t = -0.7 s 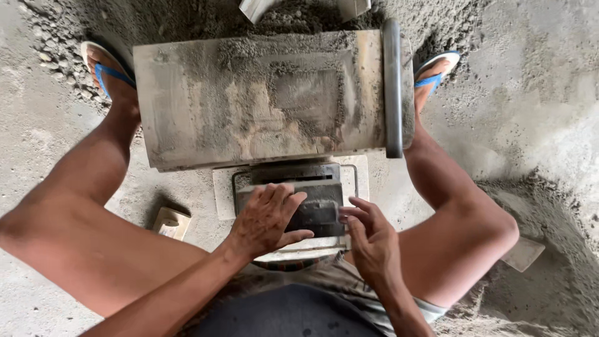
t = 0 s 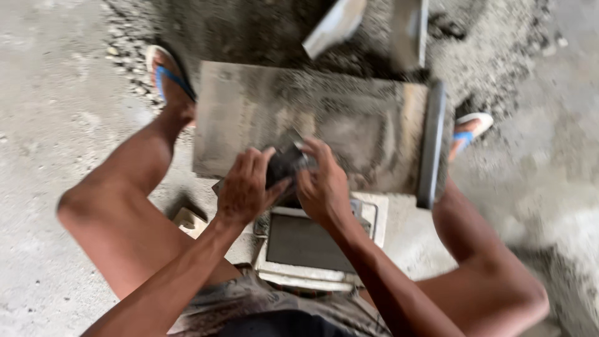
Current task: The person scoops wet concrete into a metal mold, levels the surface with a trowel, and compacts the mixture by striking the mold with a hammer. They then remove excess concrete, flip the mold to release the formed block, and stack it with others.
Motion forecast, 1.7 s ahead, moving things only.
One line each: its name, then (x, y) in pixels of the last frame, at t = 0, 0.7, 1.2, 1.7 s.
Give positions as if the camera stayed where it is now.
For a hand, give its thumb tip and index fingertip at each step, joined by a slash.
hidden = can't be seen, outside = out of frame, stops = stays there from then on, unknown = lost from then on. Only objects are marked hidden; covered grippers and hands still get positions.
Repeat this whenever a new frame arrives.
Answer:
dark rectangular metal plate: (271, 170) (218, 120) stops
rectangular concrete-filled metal mold: (311, 242) (311, 242) (317, 235) (304, 150)
left hand: (288, 189)/(271, 160) (250, 159)/(249, 161) (263, 200)/(272, 211) (215, 98)/(254, 112)
right hand: (308, 175)/(306, 145) (332, 153)/(336, 153) (377, 230)/(373, 229) (391, 128)/(362, 134)

